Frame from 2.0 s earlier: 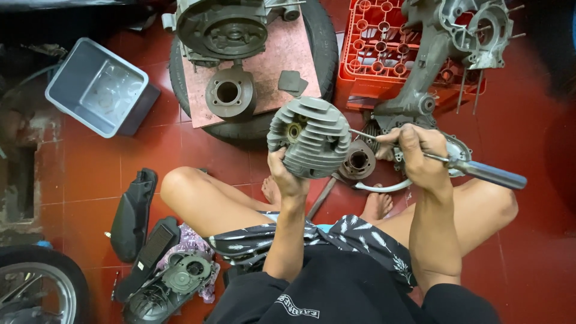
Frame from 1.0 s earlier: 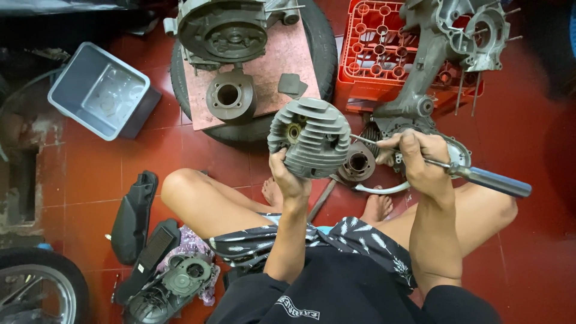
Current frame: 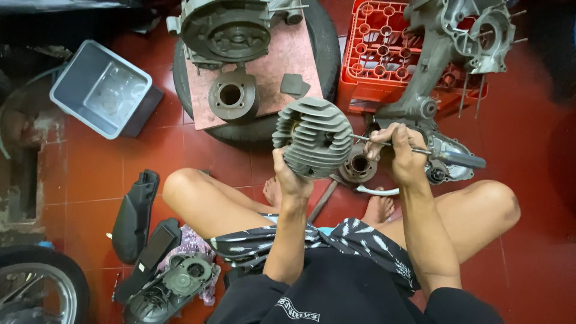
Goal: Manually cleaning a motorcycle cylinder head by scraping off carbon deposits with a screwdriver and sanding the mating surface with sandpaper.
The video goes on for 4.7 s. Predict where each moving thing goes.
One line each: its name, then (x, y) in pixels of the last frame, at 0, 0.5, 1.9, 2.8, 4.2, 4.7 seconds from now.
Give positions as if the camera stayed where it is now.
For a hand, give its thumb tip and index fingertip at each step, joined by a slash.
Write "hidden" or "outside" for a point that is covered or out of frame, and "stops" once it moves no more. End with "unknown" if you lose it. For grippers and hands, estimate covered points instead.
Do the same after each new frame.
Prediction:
finned metal cylinder head: (313, 138) (311, 139) (308, 138) (325, 142) (321, 138) (320, 139)
blue-handled screwdriver: (423, 151) (427, 183) (430, 173) (415, 169) (439, 170) (437, 165)
left hand: (280, 142)/(289, 154) (296, 152)/(299, 147) (281, 142)/(283, 151) (293, 140)/(297, 158) (292, 143)/(296, 149) (291, 140)/(299, 150)
right hand: (404, 125)/(376, 142) (386, 140)/(367, 151) (377, 156)/(373, 153) (378, 160)/(367, 154) (392, 143)/(378, 145) (404, 153)/(389, 151)

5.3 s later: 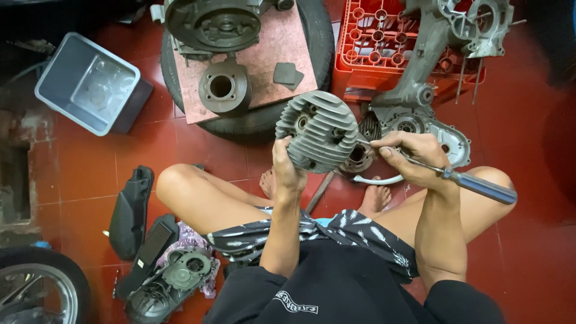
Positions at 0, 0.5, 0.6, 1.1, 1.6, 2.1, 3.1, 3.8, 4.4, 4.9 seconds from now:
finned metal cylinder head: (317, 131) (318, 131) (315, 132) (317, 133) (313, 132) (308, 127) (311, 128) (303, 130) stops
blue-handled screwdriver: (437, 170) (445, 168) (440, 168) (437, 165) (423, 148) (421, 166) (404, 146) (430, 169) (426, 168) (421, 173)
left hand: (287, 134)/(288, 146) (286, 138)/(293, 141) (285, 137)/(291, 138) (288, 149)/(293, 131) (286, 142)/(290, 136) (277, 131)/(288, 132) (278, 132)/(294, 133) (272, 145)/(279, 144) (276, 145)/(278, 148) (277, 144)/(279, 143)
right hand: (384, 149)/(374, 145) (402, 151)/(392, 147) (394, 151)/(386, 146) (382, 143)/(371, 140) (400, 140)/(385, 143) (376, 153)/(373, 143) (386, 152)/(372, 151) (380, 159)/(373, 155) (374, 157)/(365, 153) (374, 160)/(365, 155)

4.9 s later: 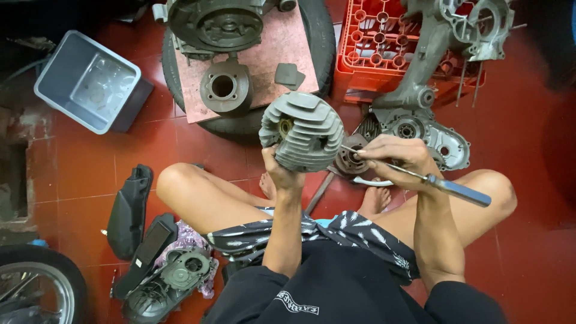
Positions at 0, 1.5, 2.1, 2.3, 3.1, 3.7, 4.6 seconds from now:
finned metal cylinder head: (302, 131) (305, 126) (304, 129) (307, 130) (306, 134) (305, 138) (317, 153)
blue-handled screwdriver: (419, 176) (419, 185) (430, 176) (425, 184) (425, 186) (406, 212) (433, 201)
left hand: (275, 145)/(277, 144) (279, 140)/(280, 129) (280, 143)/(281, 128) (282, 144)/(282, 128) (283, 148)/(283, 134) (286, 155)/(282, 139) (295, 167)/(288, 143)
right hand: (371, 162)/(362, 158) (368, 164)/(358, 158) (385, 163)/(377, 157) (375, 169)/(369, 166) (378, 172)/(367, 166) (356, 177)/(344, 167) (384, 177)/(375, 167)

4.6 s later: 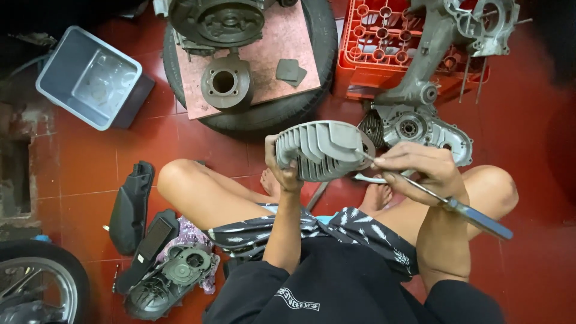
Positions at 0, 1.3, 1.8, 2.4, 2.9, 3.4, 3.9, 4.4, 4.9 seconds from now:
finned metal cylinder head: (320, 150) (350, 139) (326, 133) (323, 128) (301, 128) (251, 137) (258, 122) (288, 85) (303, 84)
blue-handled screwdriver: (438, 197) (407, 115) (397, 118) (399, 161) (382, 142) (308, 183) (312, 180) stops
dark grey sandpaper pieces: (291, 72) (291, 72) (291, 72) (291, 72) (291, 72) (291, 72) (291, 72) (319, 69) (350, 65)
left hand: (298, 164)/(290, 140) (343, 163)/(328, 105) (295, 127)/(301, 118) (295, 129)/(300, 131) (288, 138)/(289, 127) (249, 147)/(259, 140) (233, 130)/(249, 123) (267, 90)/(251, 88) (268, 88)/(264, 81)
right hand: (387, 174)/(379, 164) (381, 107)/(363, 118) (365, 117)/(358, 127) (355, 147)/(352, 143) (351, 122)/(349, 123) (316, 172)/(317, 168) (309, 115)/(310, 96) (324, 104)/(319, 94) (340, 79)/(352, 71)

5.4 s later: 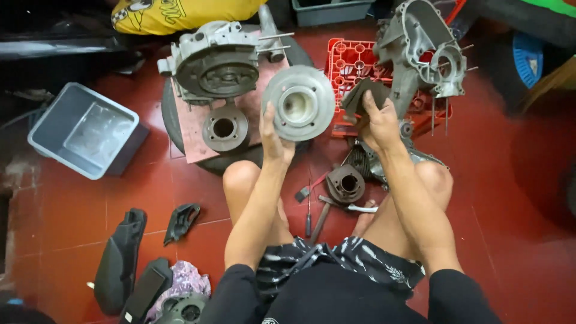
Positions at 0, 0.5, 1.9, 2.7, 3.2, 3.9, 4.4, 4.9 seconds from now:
finned metal cylinder head: (298, 103) (285, 100) (306, 112) (313, 116) (320, 112) (325, 116) (328, 123) (332, 126)
dark grey sandpaper pieces: (364, 97) (353, 98) (340, 103) (336, 107) (333, 128) (347, 104) (337, 114) (340, 116)
left hand: (268, 104)/(266, 92) (254, 106)/(255, 97) (283, 109)/(283, 118) (299, 111)/(293, 121) (317, 116)/(303, 120) (319, 115)/(307, 119) (333, 123)/(318, 125) (336, 125)/(320, 128)
right hand: (367, 87)/(364, 93) (360, 85)/(354, 92) (344, 99)/(355, 90) (346, 107)/(347, 89) (345, 127)/(337, 114) (368, 94)/(368, 70) (343, 109)/(341, 96) (338, 110)/(336, 105)

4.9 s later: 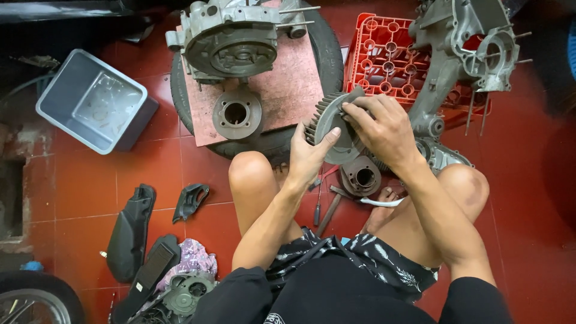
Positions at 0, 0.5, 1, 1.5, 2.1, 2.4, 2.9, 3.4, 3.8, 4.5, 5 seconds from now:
finned metal cylinder head: (338, 128) (340, 129) (347, 131) (342, 126) (344, 125) (346, 126) (329, 115) (316, 108) (316, 109) (321, 113) (322, 114)
dark grey sandpaper pieces: (347, 119) (348, 130) (351, 120) (344, 118) (342, 118) (346, 116) (347, 110) (338, 137) (334, 140) (376, 133) (355, 115)
left hand: (343, 127)/(326, 129) (342, 124)/(326, 124) (346, 125)/(332, 130) (333, 116)/(324, 124) (331, 120)/(324, 125) (333, 124)/(324, 125) (305, 115)/(307, 119) (290, 112)/(291, 118) (293, 114)/(291, 109) (295, 118)/(294, 112) (299, 116)/(298, 109)
right hand: (346, 110)/(345, 105) (355, 118)/(349, 116) (366, 103)/(356, 90) (357, 115)/(350, 100) (361, 114)/(347, 104) (343, 122)/(347, 118) (359, 118)/(341, 109) (350, 138)/(330, 130) (350, 144)/(333, 136) (376, 129)/(385, 120) (374, 135)/(358, 110)

